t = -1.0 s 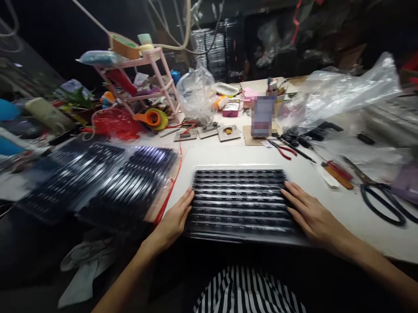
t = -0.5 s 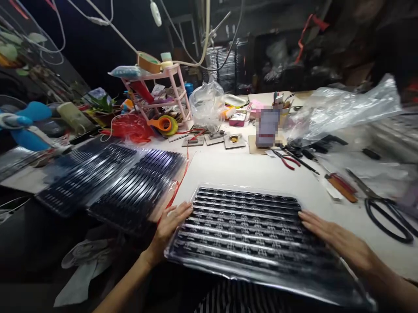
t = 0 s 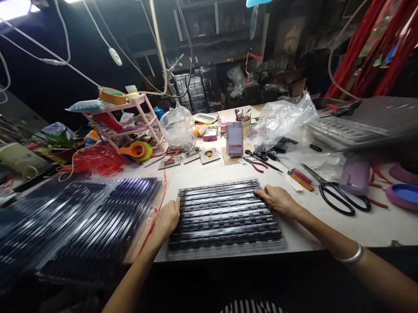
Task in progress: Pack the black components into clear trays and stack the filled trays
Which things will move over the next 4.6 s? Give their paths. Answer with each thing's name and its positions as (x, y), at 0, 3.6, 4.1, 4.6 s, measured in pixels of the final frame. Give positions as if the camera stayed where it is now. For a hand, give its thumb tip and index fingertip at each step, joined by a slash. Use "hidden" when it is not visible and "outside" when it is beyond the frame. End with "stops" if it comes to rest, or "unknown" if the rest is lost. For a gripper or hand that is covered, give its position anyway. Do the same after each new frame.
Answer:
clear tray of black components: hidden hidden (101, 238) (163, 244)
clear plastic tray lid: hidden hidden (103, 235) (164, 241)
right hand: (255, 188)/(264, 196) (153, 225)/(149, 223) (149, 188)/(154, 183) (219, 220)/(220, 214)

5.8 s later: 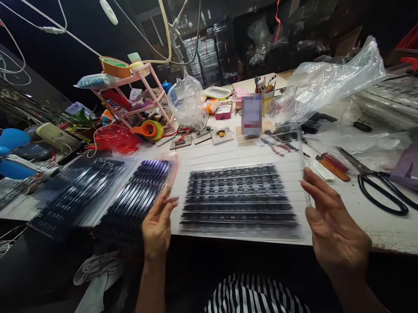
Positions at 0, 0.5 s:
clear plastic tray lid: (235, 184) (107, 195)
left hand: (171, 204)/(166, 191) (111, 227)/(103, 224)
right hand: (305, 208)/(300, 185) (301, 198)/(297, 188)

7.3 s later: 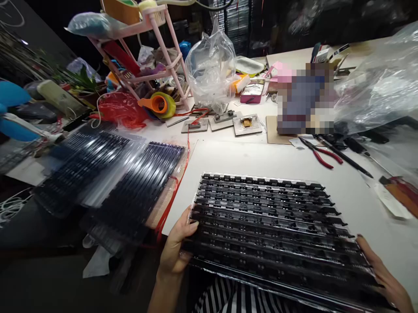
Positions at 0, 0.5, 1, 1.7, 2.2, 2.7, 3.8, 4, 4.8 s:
clear tray of black components: (271, 230) (260, 223) (260, 224) (268, 220) (273, 222) (271, 224) (265, 210) (262, 209) (265, 203)

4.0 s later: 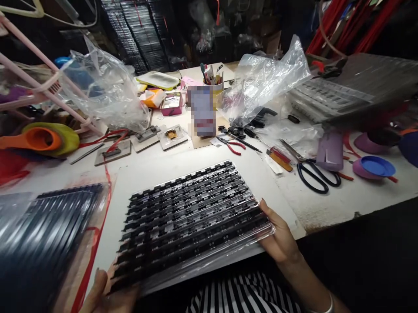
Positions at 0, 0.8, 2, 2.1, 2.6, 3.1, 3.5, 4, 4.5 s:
clear tray of black components: (189, 221) (192, 213) (196, 212) (198, 213) (199, 217) (196, 212) (191, 212) stops
left hand: (102, 267)/(118, 244) (125, 268)/(122, 240) (125, 266)/(118, 237) (124, 270)/(118, 239) (122, 271)/(122, 239) (125, 268)/(123, 239) (128, 263)/(124, 237) (130, 260)/(127, 239) (126, 258)/(125, 237)
right hand: (260, 199)/(249, 194) (260, 199)/(253, 198) (260, 200)/(252, 195) (261, 200)/(253, 195) (266, 206)/(257, 195) (263, 205)/(255, 194) (262, 203)/(254, 195) stops

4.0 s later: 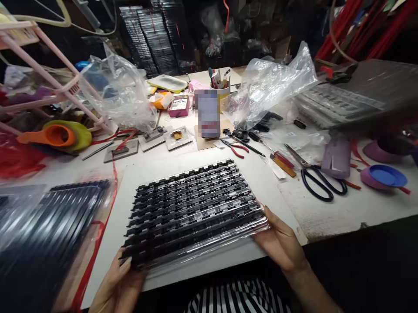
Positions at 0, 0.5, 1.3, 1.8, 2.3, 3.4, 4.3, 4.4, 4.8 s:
clear tray of black components: (193, 210) (193, 208) (191, 207) (192, 211) (190, 211) (189, 207) (187, 203) (189, 204) (191, 204)
left hand: (132, 254)/(130, 233) (128, 252)/(128, 232) (122, 257)/(125, 236) (115, 264)/(122, 241) (113, 266)/(117, 244) (119, 260)/(131, 251) (100, 263)/(109, 239) (96, 264)/(108, 239) (97, 264)/(113, 244)
right hand: (264, 205)/(254, 194) (263, 204)/(253, 192) (263, 203)/(253, 194) (258, 209)/(254, 198) (261, 209)/(251, 203) (266, 211)/(258, 213) (276, 209)/(262, 213) (277, 210)/(261, 211) (275, 214)/(261, 211)

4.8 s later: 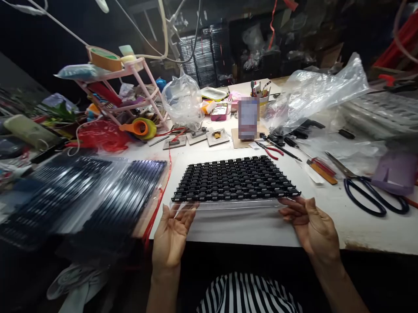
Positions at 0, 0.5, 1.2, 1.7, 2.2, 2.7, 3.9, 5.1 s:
clear tray of black components: (233, 181) (233, 183) (228, 182) (233, 187) (225, 206) (215, 208) (222, 204) (226, 197)
left hand: (167, 206)/(178, 197) (168, 207)/(178, 200) (167, 207)/(175, 194) (168, 207)/(170, 191) (184, 230)/(180, 216) (193, 193)/(190, 180) (174, 194)/(176, 187) (158, 186)/(168, 179)
right hand: (309, 199)/(294, 200) (307, 200)/(295, 200) (315, 197)/(296, 199) (305, 218)/(290, 225) (283, 217)/(271, 220) (241, 248)/(229, 235) (277, 190)/(272, 182) (297, 181)/(285, 174)

